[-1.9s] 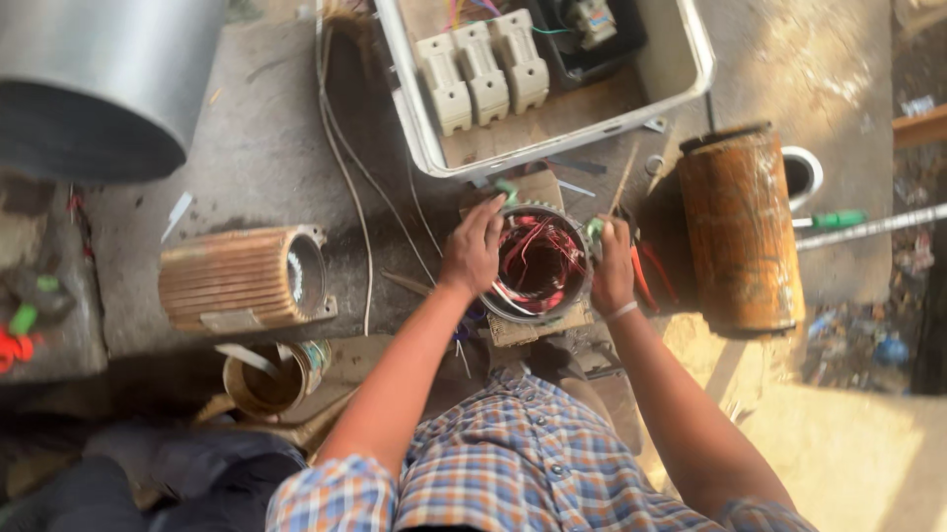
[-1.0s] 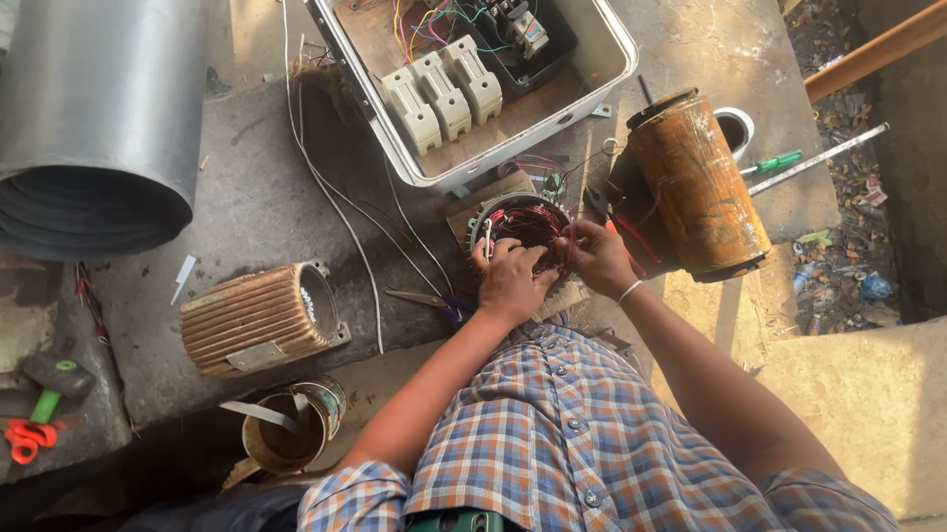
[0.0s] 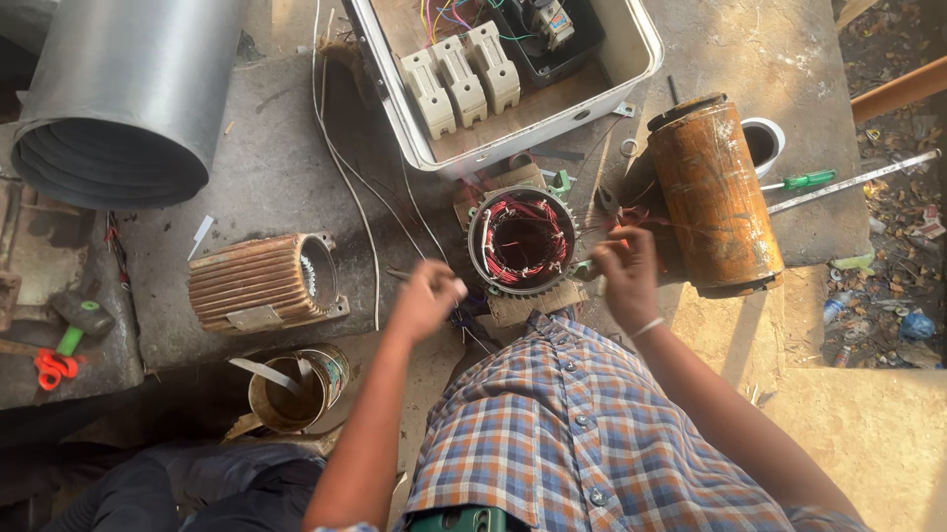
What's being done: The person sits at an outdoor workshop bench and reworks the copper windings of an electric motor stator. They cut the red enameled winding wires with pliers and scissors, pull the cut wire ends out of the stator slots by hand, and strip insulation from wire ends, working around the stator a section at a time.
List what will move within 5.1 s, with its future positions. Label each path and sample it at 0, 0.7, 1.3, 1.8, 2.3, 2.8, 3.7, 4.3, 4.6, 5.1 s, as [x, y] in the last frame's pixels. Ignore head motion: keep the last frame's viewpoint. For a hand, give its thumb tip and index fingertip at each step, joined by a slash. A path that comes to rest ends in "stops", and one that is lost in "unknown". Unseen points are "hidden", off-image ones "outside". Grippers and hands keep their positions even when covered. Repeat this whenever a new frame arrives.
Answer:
left hand: [469, 285]/[454, 263] [559, 263]/[550, 264] [528, 314]/[532, 309] [484, 249]/[483, 245] [510, 294]/[511, 294] [395, 283]/[405, 284] [570, 279]/[568, 274] [560, 279]/[572, 266] [565, 266]/[581, 266] [570, 263]/[576, 262]
right hand: [600, 247]/[609, 238] outside/[911, 322] [546, 303]/[543, 268] [712, 380]/[689, 378] [703, 379]/[690, 369] [577, 295]/[568, 296] [591, 271]/[596, 278] [571, 345]/[569, 330] [577, 333]/[581, 329] [576, 280]/[581, 286]

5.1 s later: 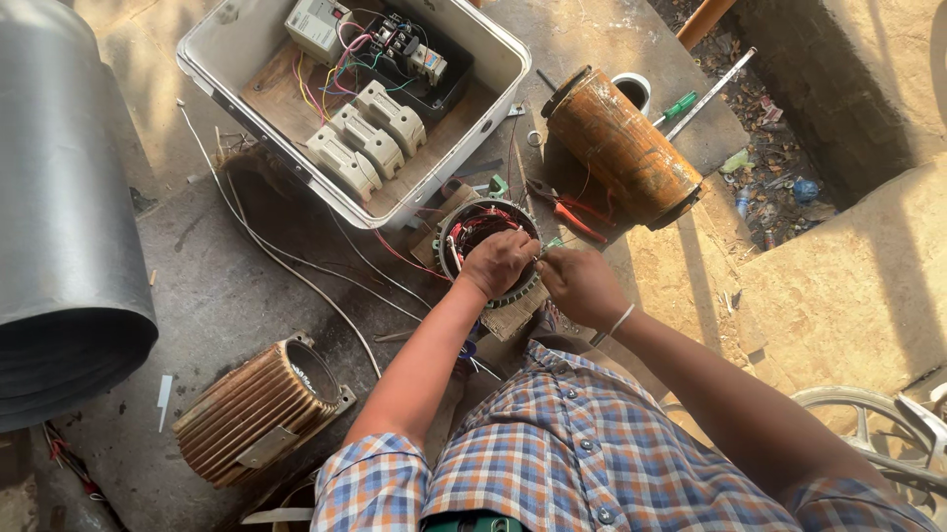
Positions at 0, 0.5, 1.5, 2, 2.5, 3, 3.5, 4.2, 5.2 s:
left hand: [525, 258]/[529, 254] [520, 273]/[514, 245] [514, 250]/[520, 259] [518, 259]/[523, 265] [492, 325]/[495, 325] [410, 525]/[420, 518] [452, 340]/[445, 335] [466, 283]/[457, 284] [310, 385]/[286, 389]
right hand: [539, 265]/[546, 269] [523, 308]/[524, 307] [532, 337]/[530, 334] [638, 392]/[626, 397] [538, 291]/[521, 270] [505, 288]/[492, 290] [699, 175]/[693, 175] [637, 225]/[633, 218] [621, 281]/[616, 277]

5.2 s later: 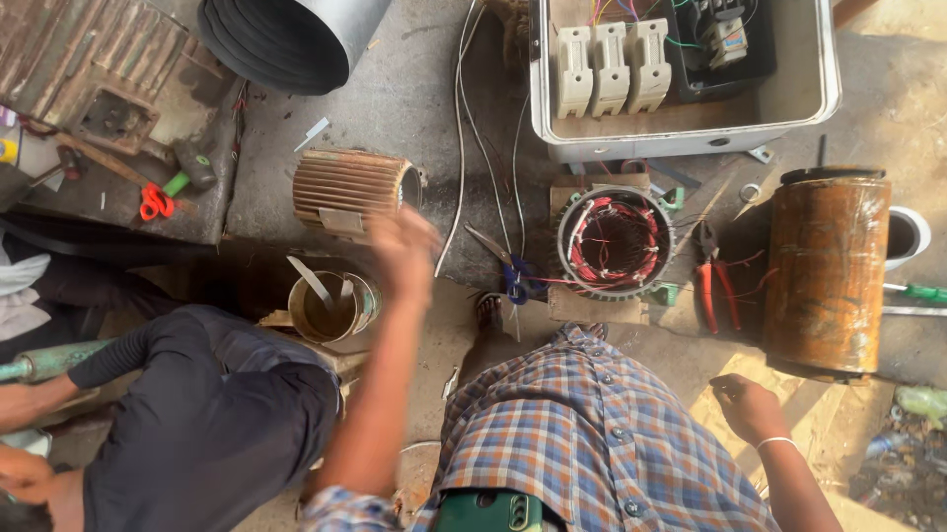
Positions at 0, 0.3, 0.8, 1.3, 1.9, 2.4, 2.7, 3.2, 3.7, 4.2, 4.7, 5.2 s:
blue-handled scissors: [507, 263] [518, 267] [477, 232] [470, 229] [470, 229] [470, 229] [470, 229] [468, 228] [476, 223] [485, 234] [499, 309] [491, 297]
long thin white insulation sleeve: [516, 185] [516, 185] [516, 185] [533, 187] [544, 211] [540, 207] [533, 204] [544, 201] [543, 184] stops
left hand: [418, 218]/[402, 206] [534, 292]/[507, 272] [475, 262]/[472, 247] [518, 316]/[514, 314] [491, 301]/[495, 300] [516, 307]/[523, 302] [511, 295]/[516, 296] [501, 309]/[507, 313] [498, 310]/[507, 305] [494, 297]/[501, 295] [493, 288]/[495, 290] [491, 280]/[489, 283]
right hand: [709, 385]/[707, 378] [652, 389]/[651, 383] [538, 315]/[539, 308] [560, 364]/[565, 364] [511, 306]/[509, 320] [499, 323]/[500, 338] [528, 292]/[528, 303] [462, 263]/[481, 241] [468, 247]/[489, 235] [512, 255]/[522, 250] [524, 335]/[528, 335] [514, 328]/[522, 324]

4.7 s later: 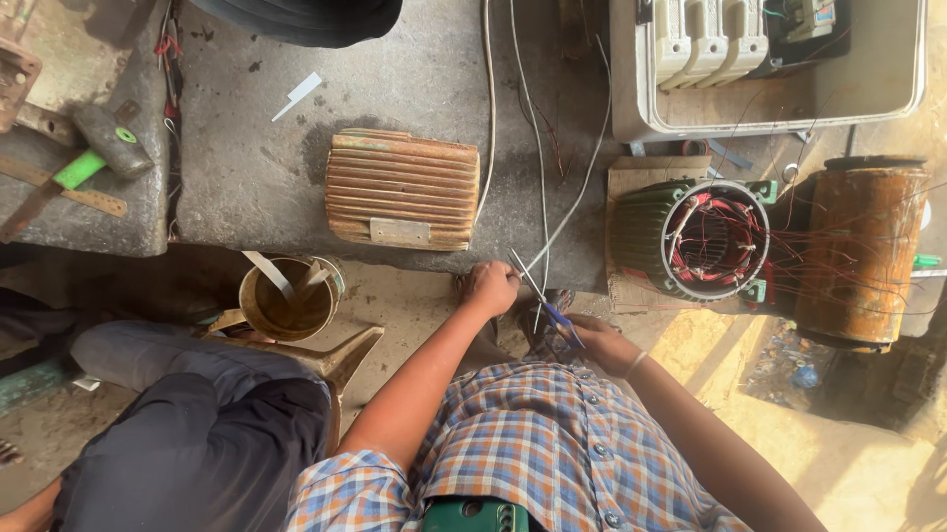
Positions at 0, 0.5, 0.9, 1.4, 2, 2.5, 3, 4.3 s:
blue-handled scissors: [546, 304] [546, 296] [586, 291] [621, 279] [573, 225] [595, 236] stops
long thin white insulation sleeve: [592, 166] [596, 164] [611, 175] stops
short white sleeve pieces: hidden hidden [535, 212] [560, 241] [483, 273] [471, 269] [634, 280] [734, 294]
left hand: [518, 275]/[517, 275] [520, 267]/[515, 270] [524, 202]/[527, 196] [555, 239]/[557, 234] [472, 259]/[472, 256] [479, 275]/[481, 259] [653, 301]/[653, 287] [780, 312]/[779, 303]
right hand: [561, 325]/[553, 319] [554, 320]/[548, 309] [606, 313]/[579, 315] [632, 295]/[578, 309] [554, 250]/[551, 230] [716, 295]/[735, 269] [765, 287]/[756, 279] [752, 288]/[742, 297]

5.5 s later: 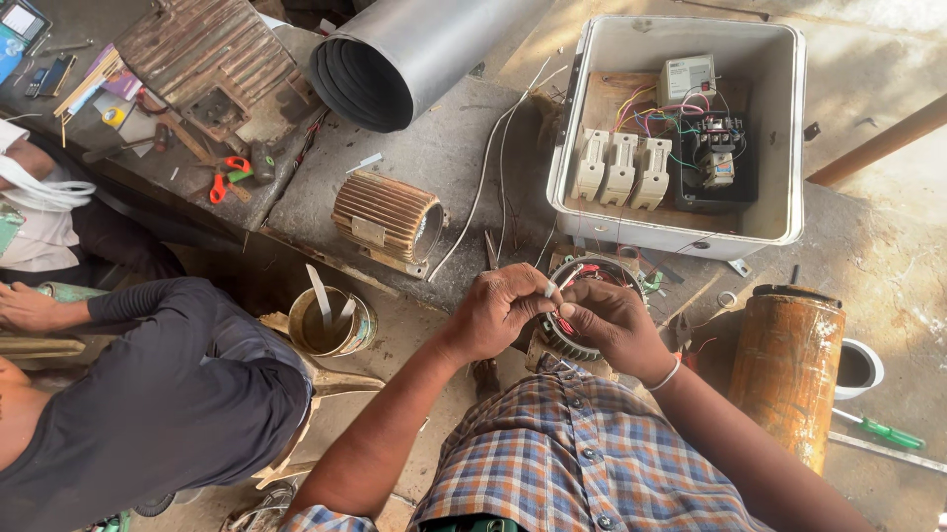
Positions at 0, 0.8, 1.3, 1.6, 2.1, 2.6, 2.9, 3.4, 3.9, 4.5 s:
red-handled pliers: [687, 366] [687, 366] [686, 353] [773, 358] [755, 351] [723, 340] [725, 342] [734, 337] [731, 353] [659, 382]
short white sleeve pieces: [550, 290] [616, 304] [615, 288] [635, 275] [668, 319] [660, 326] [662, 333] [662, 312] [641, 265] [584, 260]
left hand: [555, 301]/[554, 297] [625, 317]/[634, 313] [624, 306]/[636, 302] [634, 296]/[643, 296] [649, 328]/[662, 331] [646, 330]/[660, 332] [642, 336]/[658, 338] [652, 327]/[661, 325] [639, 280]/[644, 277] [587, 276]/[589, 271]
right hand: [567, 311]/[559, 309] [782, 284]/[785, 276] [664, 376]/[690, 367] [737, 375]/[733, 359] [762, 374]/[774, 316] [762, 359]/[751, 305] [745, 354]/[746, 307] [758, 356]/[760, 303] [704, 377]/[712, 375] [613, 303]/[612, 278]

